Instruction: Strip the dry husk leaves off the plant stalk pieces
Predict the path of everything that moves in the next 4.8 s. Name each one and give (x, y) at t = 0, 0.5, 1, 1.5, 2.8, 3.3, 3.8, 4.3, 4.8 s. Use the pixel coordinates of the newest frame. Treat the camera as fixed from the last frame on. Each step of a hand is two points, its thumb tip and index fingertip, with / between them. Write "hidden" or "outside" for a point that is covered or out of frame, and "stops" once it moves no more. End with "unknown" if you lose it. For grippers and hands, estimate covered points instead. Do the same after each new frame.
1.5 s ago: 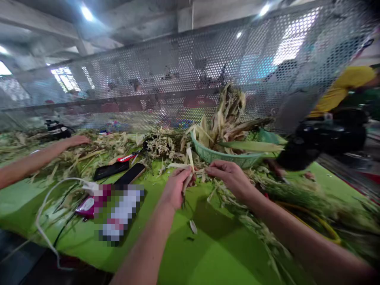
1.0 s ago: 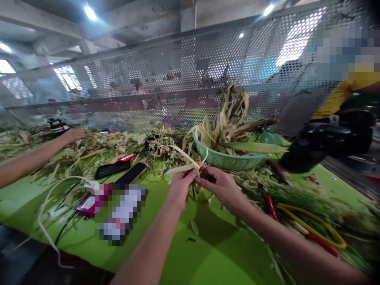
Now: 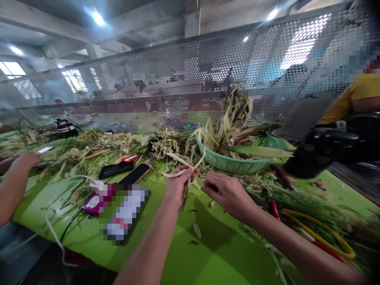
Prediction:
stalk piece with pale dry husk leaves: (192, 171) (205, 176) (209, 174) (206, 178) (207, 178) (209, 181) (213, 184) (201, 174) (200, 176)
left hand: (196, 169)/(192, 167) (209, 178)/(204, 175) (203, 178)/(200, 172) (210, 180)/(209, 178) (210, 179)/(212, 181) (214, 184)/(215, 184) (220, 193)/(222, 194) (200, 173)/(203, 172) (201, 174)/(202, 175)
right hand: (205, 186)/(211, 193) (210, 173)/(210, 175) (214, 170)/(211, 174) (209, 174)/(208, 177) (210, 175)/(209, 175) (211, 173)/(208, 167) (207, 179)/(211, 181) (207, 174)/(209, 180) (206, 180)/(208, 184)

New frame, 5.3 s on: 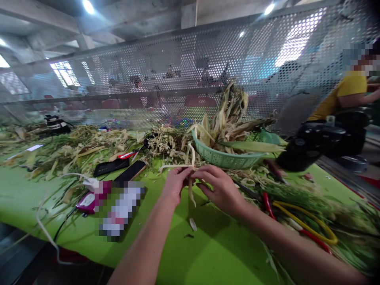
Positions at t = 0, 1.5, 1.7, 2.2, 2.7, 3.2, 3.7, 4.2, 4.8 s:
stalk piece with pale dry husk leaves: (192, 169) (200, 174) (201, 173) (194, 172) (194, 173) (199, 175) stops
left hand: (195, 168)/(195, 167) (201, 173)/(204, 174) (203, 174)/(203, 174) (197, 171)/(198, 172) (197, 174)/(197, 174) (203, 177)/(204, 175) (201, 170)/(202, 174) (202, 172)/(205, 174) (201, 176)/(204, 182)
right hand: (201, 182)/(192, 177) (206, 169)/(207, 170) (205, 169)/(206, 170) (205, 174)/(199, 164) (206, 178)/(195, 176) (203, 175)/(202, 176) (203, 174)/(204, 172) (204, 171)/(206, 170) (203, 176)/(199, 176)

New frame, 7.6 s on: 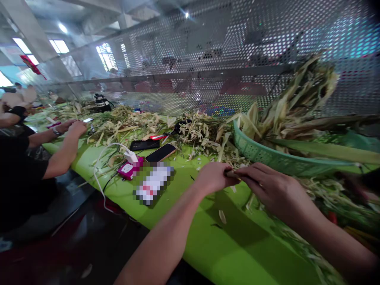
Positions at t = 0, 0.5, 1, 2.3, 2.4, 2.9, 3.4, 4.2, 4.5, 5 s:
stalk piece with pale dry husk leaves: (232, 173) (234, 174) (239, 170) (240, 164) (240, 164) (239, 178) (225, 176) (225, 179) (236, 183) (248, 192)
left hand: (241, 181)/(233, 182) (241, 182)/(234, 182) (247, 177)/(239, 178) (246, 168)/(240, 166) (248, 167)/(241, 164) (241, 177)/(240, 178) (232, 175)/(230, 178) (226, 180)/(226, 183) (234, 185)/(235, 190) (254, 201)/(250, 204)
right hand: (246, 177)/(233, 173) (249, 177)/(233, 170) (256, 171)/(249, 167) (267, 160)/(264, 160) (257, 167)/(257, 172) (264, 187)/(264, 182) (228, 196)/(227, 192) (230, 199)/(230, 201) (256, 190)/(256, 184) (252, 192)/(259, 191)

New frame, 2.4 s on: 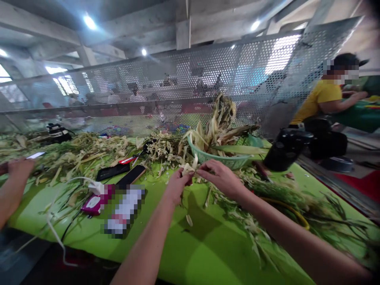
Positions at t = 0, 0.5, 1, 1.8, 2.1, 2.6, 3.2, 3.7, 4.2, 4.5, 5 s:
stalk piece with pale dry husk leaves: (191, 171) (190, 183) (182, 183) (183, 186) (190, 187) (197, 192) (196, 192) (200, 194) (207, 205) (201, 195) (194, 192)
left hand: (195, 172)/(193, 171) (191, 181)/(192, 182) (186, 182)/(187, 184) (183, 186)/(185, 189) (189, 189)/(191, 193) (199, 198)/(201, 201) (191, 190)/(195, 196) (198, 197)/(202, 199) (208, 209)/(209, 212) (200, 198)/(200, 203) (199, 198)/(198, 194)
right hand: (199, 171)/(202, 175) (204, 185)/(203, 181) (187, 200)/(186, 196) (188, 202)/(189, 203) (200, 188)/(201, 184) (198, 191)/(205, 189) (200, 192)/(200, 191) (203, 191)/(202, 183) (203, 191)/(205, 190) (206, 189)/(205, 187) (206, 187)/(205, 190)

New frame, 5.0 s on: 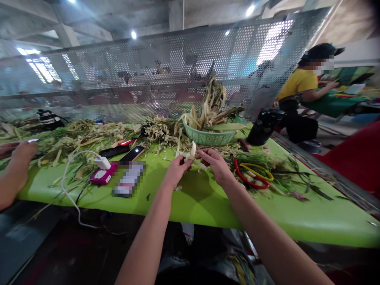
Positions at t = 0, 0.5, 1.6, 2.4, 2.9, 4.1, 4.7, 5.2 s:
stalk piece with pale dry husk leaves: (190, 158) (185, 159) (180, 154) (186, 157) (195, 160) (196, 160) (194, 160) (187, 159)
left hand: (194, 160)/(193, 160) (187, 157)/(185, 157) (182, 154)/(182, 156) (188, 156)/(188, 161) (195, 161)/(196, 166) (196, 161)/(199, 165) (193, 158)/(196, 163) (187, 154)/(189, 160)
right hand: (199, 152)/(199, 156) (195, 155)/(197, 159) (187, 164)/(189, 168) (197, 155)/(200, 159) (198, 155)/(200, 157) (200, 151)/(201, 146) (197, 153)/(199, 157) (194, 157)/(196, 163)

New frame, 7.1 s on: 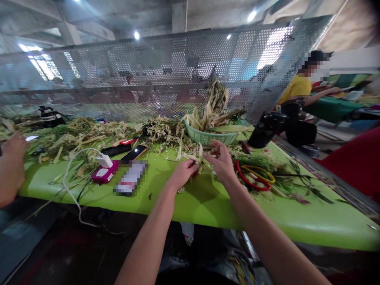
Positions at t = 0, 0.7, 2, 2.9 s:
stalk piece with pale dry husk leaves: (198, 161) (204, 166) (187, 158) (197, 156)
left hand: (201, 165)/(199, 169) (206, 171)/(203, 176) (191, 156)/(191, 161) (188, 153)/(191, 154)
right hand: (205, 154)/(211, 143) (199, 156)/(201, 159) (191, 161)/(193, 162) (201, 156)/(203, 159)

